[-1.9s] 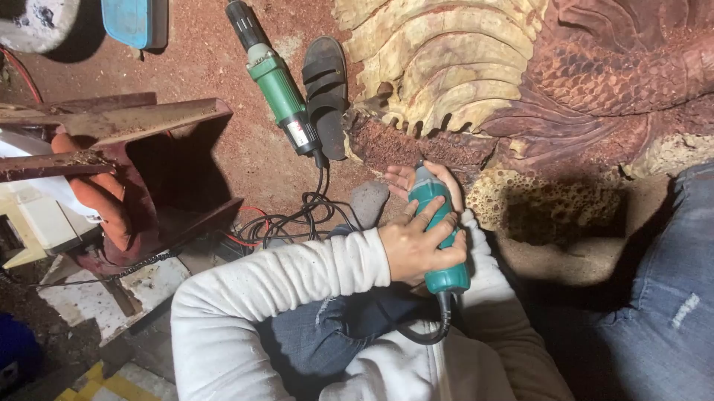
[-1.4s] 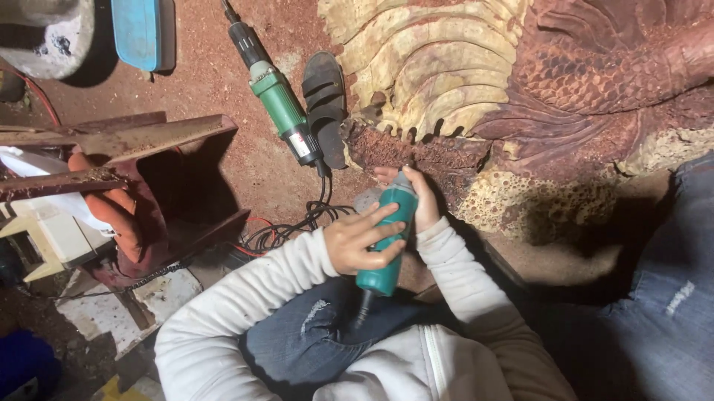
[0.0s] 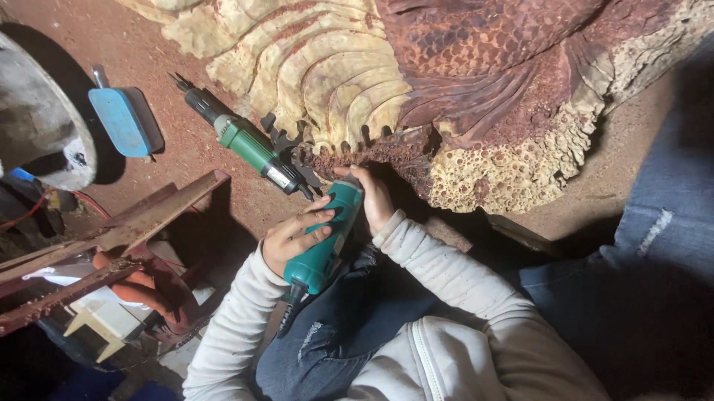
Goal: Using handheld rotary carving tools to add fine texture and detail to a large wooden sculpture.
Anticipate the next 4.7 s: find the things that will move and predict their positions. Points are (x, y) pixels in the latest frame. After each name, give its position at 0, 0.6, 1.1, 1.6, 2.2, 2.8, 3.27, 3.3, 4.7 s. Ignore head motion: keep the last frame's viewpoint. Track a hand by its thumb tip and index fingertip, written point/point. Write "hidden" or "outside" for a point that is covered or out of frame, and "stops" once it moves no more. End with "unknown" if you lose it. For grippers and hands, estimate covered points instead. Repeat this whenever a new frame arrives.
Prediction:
teal rotary carving tool: (326, 234) (319, 229) (302, 225) (308, 225) (314, 229) (314, 240) (318, 237) (319, 237) (330, 243)
left hand: (332, 228)/(335, 222) (328, 230)/(328, 221) (319, 243)/(317, 211) (324, 233)/(318, 212) (325, 226)/(329, 218) (316, 236)/(319, 234) (324, 236)/(330, 230) (326, 236)/(331, 230) (335, 245)/(340, 245)
right hand: (352, 168)/(333, 168) (355, 164)/(332, 166) (348, 163)/(327, 164) (351, 162)/(331, 161) (351, 166)/(327, 162) (342, 172)/(322, 169) stops

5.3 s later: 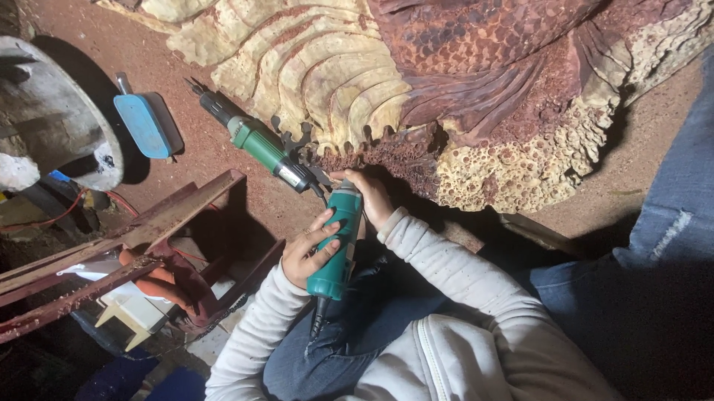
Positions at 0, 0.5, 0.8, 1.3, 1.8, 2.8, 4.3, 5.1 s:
teal rotary carving tool: (336, 241) (336, 239) (337, 240) (337, 237) (337, 239) (335, 238) (337, 226) (333, 230)
left hand: (338, 240)/(341, 239) (338, 236)/(342, 231) (340, 242)/(343, 240) (338, 240)/(338, 228) (338, 239)/(335, 224) (335, 234)/(336, 234) (343, 222)/(348, 215) (338, 226)/(344, 226)
right hand: (347, 174)/(329, 175) (348, 171)/(332, 173) (344, 172)/(332, 174) (349, 171)/(333, 170) (350, 172)/(333, 172) (352, 170)/(334, 169) (354, 162)/(339, 159) (352, 159)/(335, 166)

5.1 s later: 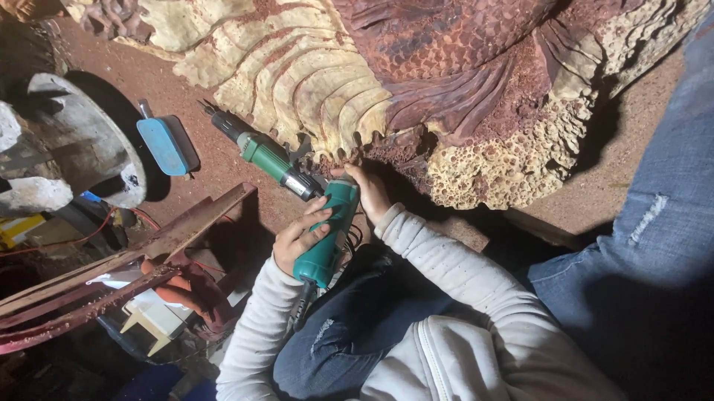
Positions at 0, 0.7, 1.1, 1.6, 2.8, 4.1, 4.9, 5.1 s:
teal rotary carving tool: (328, 229) (330, 229) (332, 229) (337, 246) (350, 250) (349, 226) (355, 221) (347, 228)
left hand: (330, 223)/(335, 222) (328, 223)/(332, 222) (330, 225)/(333, 223) (339, 246)/(336, 230) (338, 274)/(331, 262) (334, 248)/(319, 230) (337, 248)/(317, 229) (335, 255)/(316, 236)
right hand: (347, 163)/(331, 171) (348, 165)/(332, 170) (350, 164)/(336, 170) (345, 173)/(332, 178) (359, 185)/(355, 189) (365, 163)/(365, 171) (373, 153)/(382, 162) (357, 163)/(367, 171)

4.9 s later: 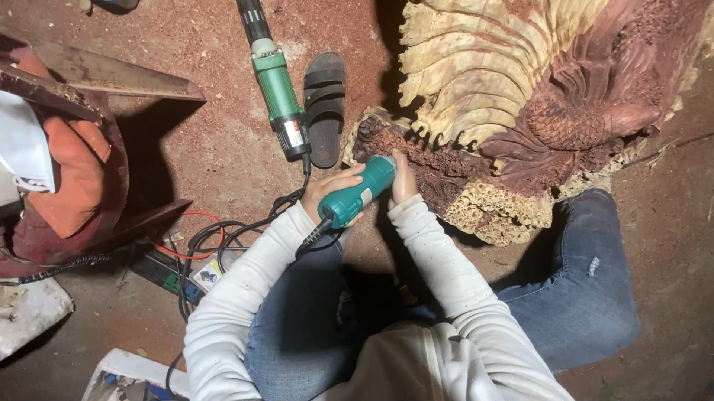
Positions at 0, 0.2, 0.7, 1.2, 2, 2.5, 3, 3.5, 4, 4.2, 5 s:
teal rotary carving tool: (359, 193) (359, 195) (360, 195) (360, 199) (364, 201) (367, 205) (370, 203) (368, 204) (364, 201) (362, 201) (364, 174)
left hand: (364, 209)/(363, 180) (365, 215)/(365, 186) (370, 211)/(367, 188) (368, 218)/(367, 192) (370, 214)/(371, 193) (370, 213)/(378, 201) (373, 214)/(386, 206) (375, 210)/(385, 200) (374, 205)/(385, 195) (373, 209)/(384, 199) (371, 192)/(383, 166)
right hand: (397, 148)/(387, 159) (393, 147)/(384, 158) (397, 148)/(381, 153) (394, 148)/(382, 159) (396, 152)/(377, 155) (393, 153)/(374, 157) (395, 154)/(375, 156) (393, 152)/(374, 153) (386, 149)/(367, 151) (387, 149)/(368, 149) (392, 136)/(372, 136)

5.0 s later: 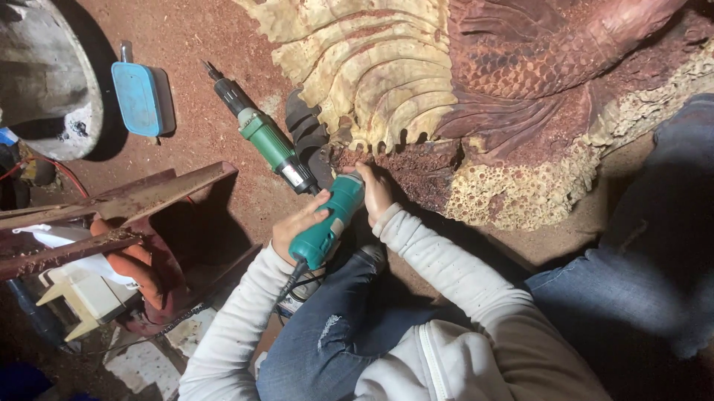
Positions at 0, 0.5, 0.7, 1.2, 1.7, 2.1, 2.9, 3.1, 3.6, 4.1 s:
left hand: (332, 238)/(329, 212) (335, 243)/(332, 209) (331, 240)/(330, 208) (336, 239)/(338, 215) (335, 236)/(336, 211) (336, 252)/(334, 227) (334, 240)/(336, 217) (331, 232)/(332, 207) (334, 230)/(337, 210) (332, 237)/(330, 212)

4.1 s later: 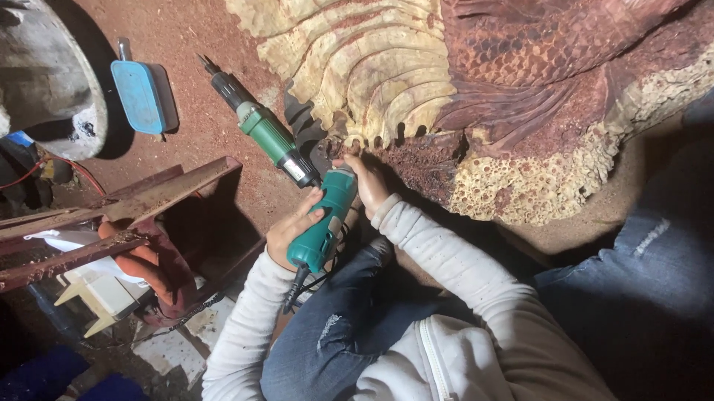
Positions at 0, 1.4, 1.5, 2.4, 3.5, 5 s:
teal rotary carving tool: (325, 218) (329, 223) (326, 230) (332, 230) (336, 235) (327, 207)
left hand: (330, 234)/(325, 209) (335, 235)/(334, 216) (332, 244)/(331, 226) (336, 247)/(334, 224) (341, 248)/(339, 231) (343, 231)/(333, 189)
right hand: (344, 155)/(330, 163) (349, 157)/(334, 163) (348, 162)/(331, 165) (352, 170)/(338, 171) (353, 171)/(341, 173) (373, 156)/(363, 160)

